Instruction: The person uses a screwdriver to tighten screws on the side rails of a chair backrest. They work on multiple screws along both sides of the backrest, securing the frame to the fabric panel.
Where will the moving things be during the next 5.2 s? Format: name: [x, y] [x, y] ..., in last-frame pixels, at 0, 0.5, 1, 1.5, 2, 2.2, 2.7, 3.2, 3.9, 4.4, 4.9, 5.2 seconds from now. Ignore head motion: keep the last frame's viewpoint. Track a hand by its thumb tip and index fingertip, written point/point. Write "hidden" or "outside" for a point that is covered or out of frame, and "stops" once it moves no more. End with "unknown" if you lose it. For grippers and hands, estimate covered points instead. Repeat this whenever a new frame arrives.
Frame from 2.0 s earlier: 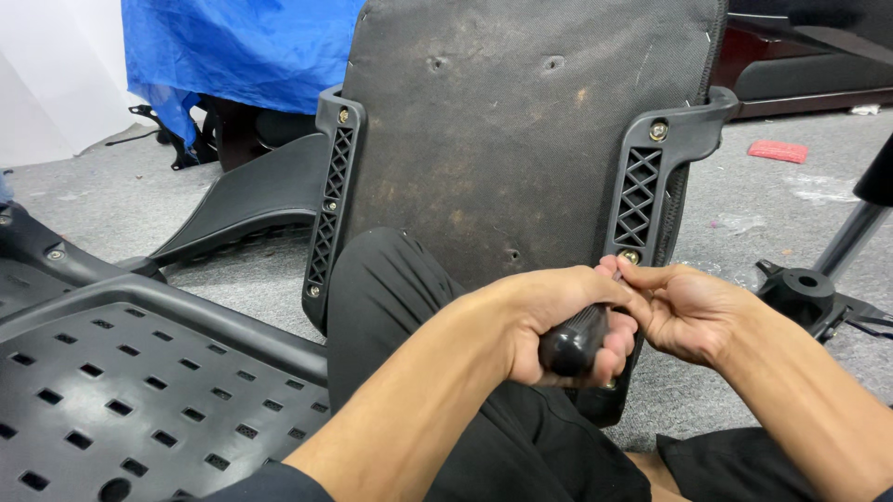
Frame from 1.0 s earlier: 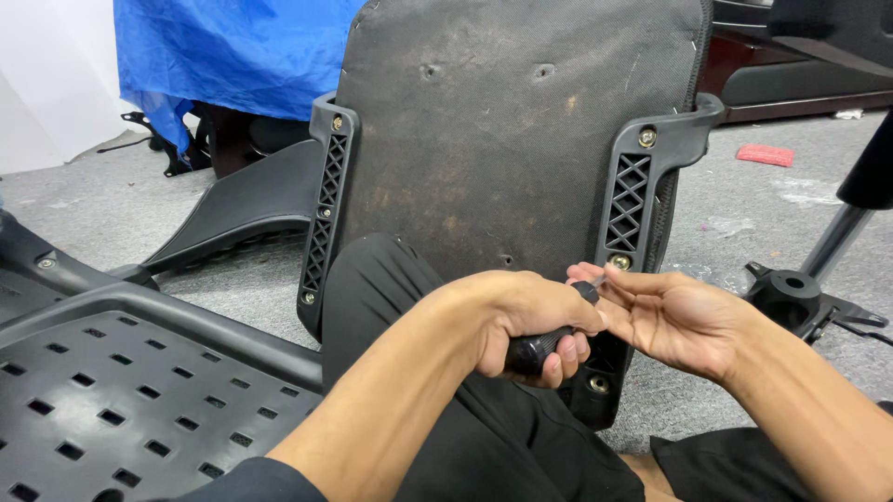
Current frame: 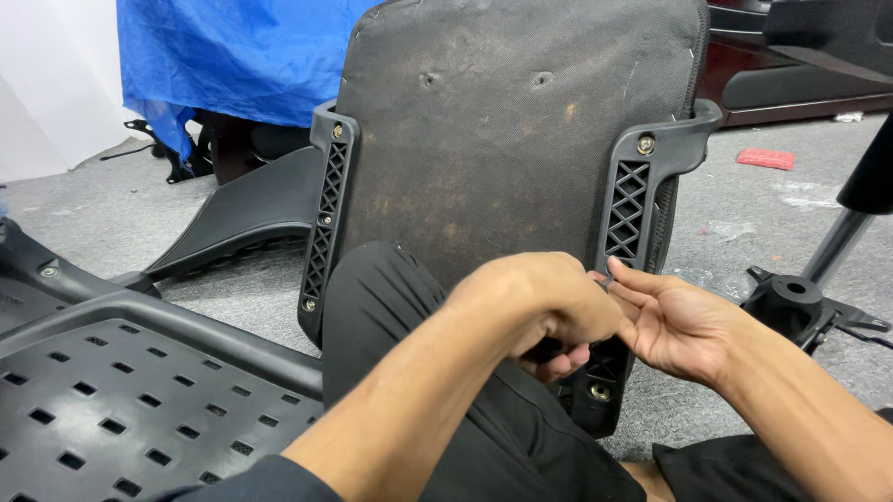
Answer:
black-handled screwdriver: [550, 347] [557, 336] [607, 292] [576, 368] [583, 364] [589, 378] [582, 393] [591, 356] [603, 303] [577, 365] [592, 324] [606, 317]
left hand: [595, 323]/[593, 333] [612, 311]/[591, 335] [638, 404]/[612, 368] [622, 337]/[610, 348] [609, 314]/[627, 335] [632, 332]/[619, 366] [614, 374]/[599, 344] [599, 292]/[626, 313] [614, 411]/[595, 366] [636, 339]/[620, 346] [649, 296]/[638, 311] [652, 288]/[646, 307]
right hand: [616, 260]/[598, 276] [616, 271]/[605, 277] [614, 270]/[599, 299] [624, 280]/[602, 296] [617, 273]/[586, 279] [618, 276]/[599, 278] [613, 269]/[610, 278] [629, 272]/[605, 278] [611, 273]/[605, 284] [625, 269]/[608, 281] [619, 271]/[587, 292] [625, 268]/[590, 278]

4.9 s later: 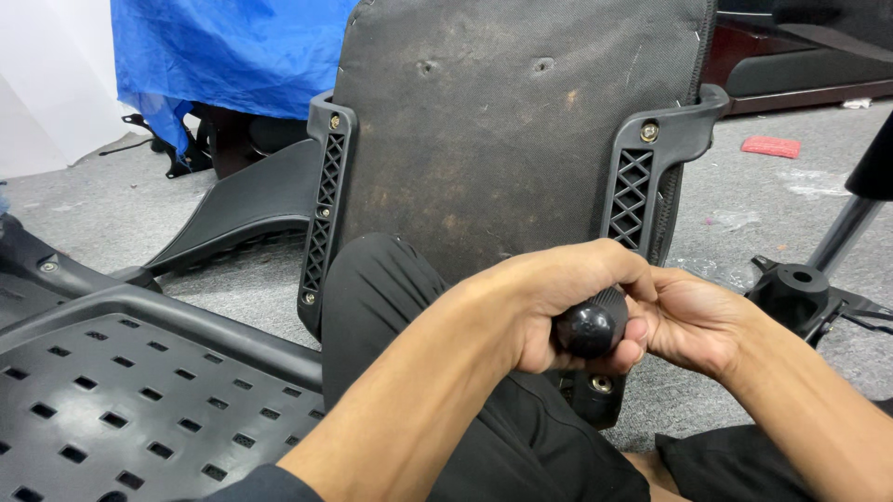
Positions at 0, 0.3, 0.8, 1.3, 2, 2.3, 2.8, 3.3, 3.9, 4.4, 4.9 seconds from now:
black-handled screwdriver: [596, 318] [609, 311] [587, 313] [565, 314] [592, 384] [591, 364] [596, 335] [588, 374] [585, 334] [600, 354] [579, 394]
left hand: [655, 289]/[643, 305] [657, 281]/[651, 301] [645, 336]/[623, 341] [626, 272]/[614, 289] [654, 338]/[636, 366] [629, 310]/[624, 346] [638, 275]/[633, 299] [650, 340]/[623, 355] [646, 278]/[632, 292] [664, 298]/[649, 328] [629, 339]/[615, 366]
right hand: [623, 264]/[590, 285] [630, 260]/[594, 271] [625, 266]/[590, 282] [633, 257]/[606, 270] [611, 258]/[612, 272] [630, 252]/[612, 268] [626, 258]/[618, 265] [608, 257]/[616, 274] [634, 263]/[596, 263] [620, 263]/[615, 281] [603, 255]/[609, 277]

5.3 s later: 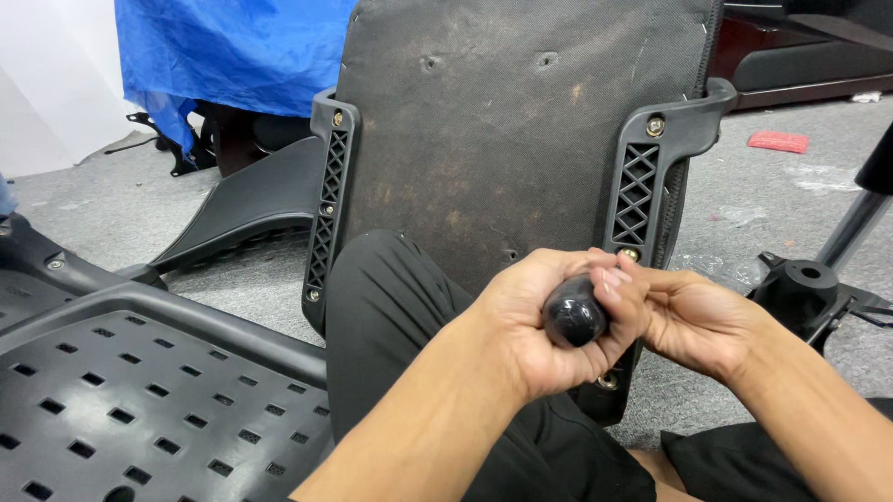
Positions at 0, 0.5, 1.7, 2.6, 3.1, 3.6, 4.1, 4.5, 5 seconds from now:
black-handled screwdriver: [578, 308] [605, 359] [610, 342] [581, 319] [586, 355] [578, 408] [593, 339] [608, 312] [623, 291]
left hand: [617, 259]/[619, 269] [668, 322]/[655, 345] [658, 283]/[649, 312] [629, 274]/[624, 288] [646, 306]/[636, 343] [613, 369]/[607, 380] [645, 282]/[632, 305] [656, 267]/[656, 298] [673, 252]/[673, 288]
right hand: [629, 257]/[605, 261] [611, 255]/[618, 273] [623, 251]/[620, 274] [628, 251]/[597, 264] [621, 256]/[616, 273] [611, 263]/[609, 279] [627, 256]/[600, 256] [638, 264]/[609, 281] [639, 266]/[617, 273]

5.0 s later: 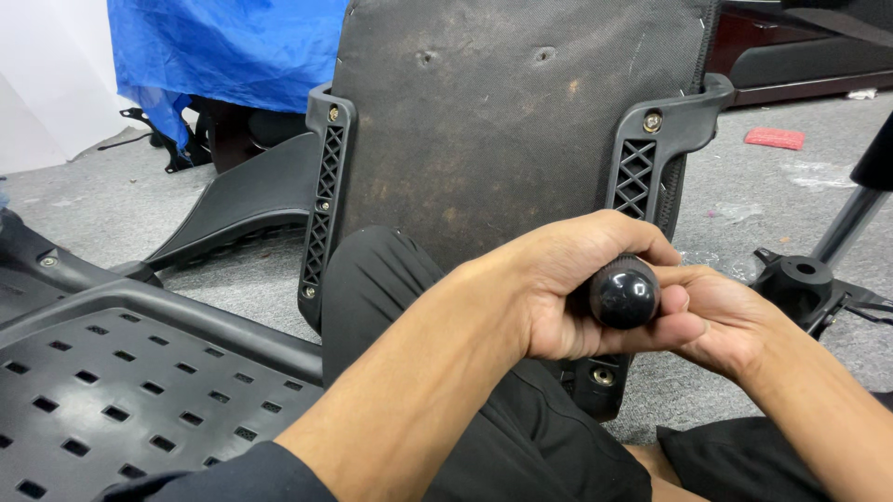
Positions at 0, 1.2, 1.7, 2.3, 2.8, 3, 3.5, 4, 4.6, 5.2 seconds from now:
black-handled screwdriver: [624, 291] [565, 301] [603, 325] [627, 303] [630, 286] [609, 350] [580, 311] [615, 329] [589, 353] [623, 333]
left hand: [674, 253]/[674, 290] [595, 246]/[601, 261] [660, 271]/[653, 305] [677, 271]/[651, 305] [661, 253]/[669, 284] [694, 315]/[658, 333] [643, 276]/[639, 282] [663, 276]/[664, 306] [655, 310]/[643, 342] [672, 276]/[664, 297]
right hand: [638, 266]/[616, 273] [627, 249]/[602, 256] [619, 237]/[605, 267] [635, 250]/[594, 270] [640, 256]/[622, 264] [633, 265]/[618, 280] [633, 249]/[608, 265] [622, 264]/[607, 281] [637, 255]/[612, 279] [621, 255]/[615, 281]

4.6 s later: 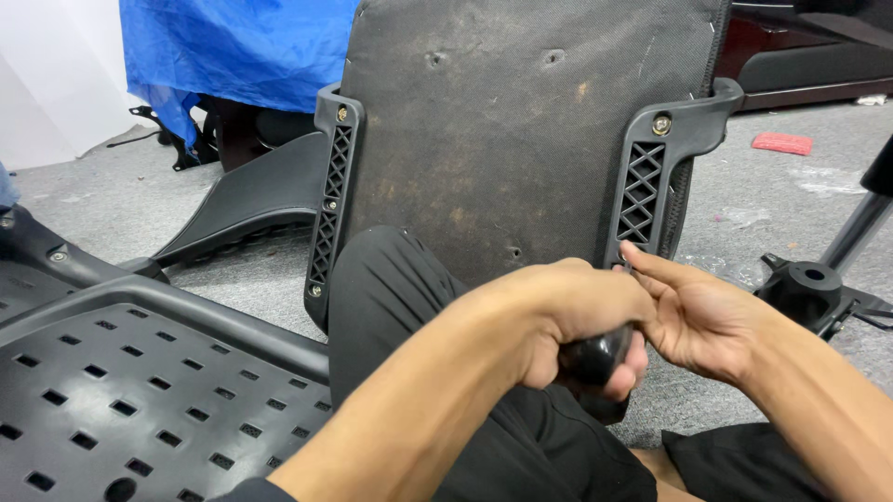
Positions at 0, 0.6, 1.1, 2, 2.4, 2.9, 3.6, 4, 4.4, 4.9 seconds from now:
black-handled screwdriver: [596, 351] [631, 331] [616, 406] [593, 354] [541, 322] [545, 331] [550, 344] [552, 346] [592, 324] [675, 286]
brass screw: hidden hidden [635, 251] [633, 255] [627, 252] [624, 250] [634, 381] hidden hidden hidden
left hand: [662, 309]/[649, 341] [679, 275]/[671, 296] [648, 365]/[641, 380] [652, 306]/[633, 324] [586, 288]/[573, 299] [585, 299]/[570, 311] [589, 307]/[577, 321] [592, 310]/[578, 324] [636, 273]/[636, 297] [585, 276]/[573, 258]
right hand: [643, 256]/[617, 279] [626, 256]/[620, 281] [619, 261]/[636, 278] [645, 246]/[629, 279] [643, 241]/[620, 245] [629, 233]/[624, 260] [647, 392]/[661, 399] [638, 416]/[646, 420] [629, 288]/[630, 237] [637, 277]/[639, 249]

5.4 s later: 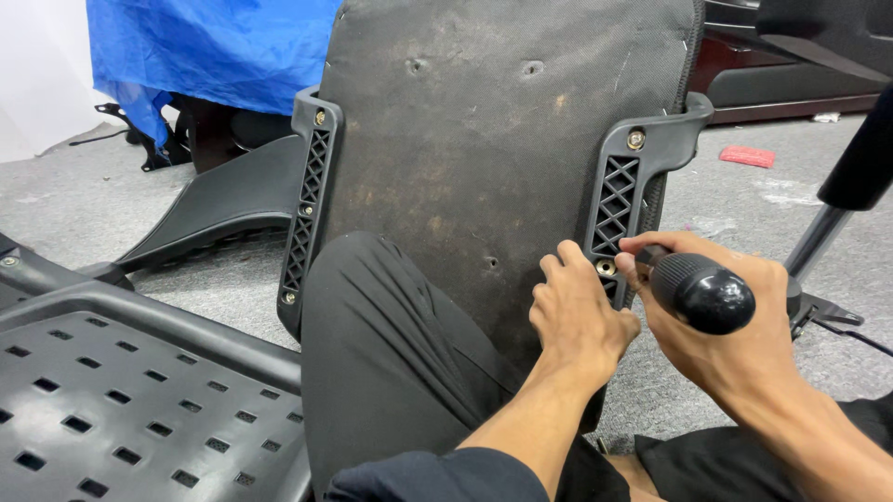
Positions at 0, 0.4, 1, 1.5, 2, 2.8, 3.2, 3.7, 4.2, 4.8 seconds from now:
black-handled screwdriver: [691, 286] [720, 298] [775, 182] [743, 148] [736, 161] [751, 78] [749, 61] [739, 41] [710, 38] outside
left hand: [629, 320]/[574, 263] [624, 327]/[574, 272] [633, 322]/[577, 266] [657, 219]/[597, 171] [651, 234]/[597, 195] [657, 220]/[602, 171] [642, 195]/[609, 145] [651, 141]/[669, 88] [648, 139]/[658, 144] [623, 159]/[614, 102]
right hand: [623, 268]/[629, 249] [628, 264]/[633, 237] [653, 187]/[673, 175] [636, 162]/[652, 150] [626, 170]/[644, 153] [667, 127]/[673, 122] [671, 123]/[667, 115] [667, 122]/[659, 111] [629, 100]/[673, 43] [742, 20]/outside

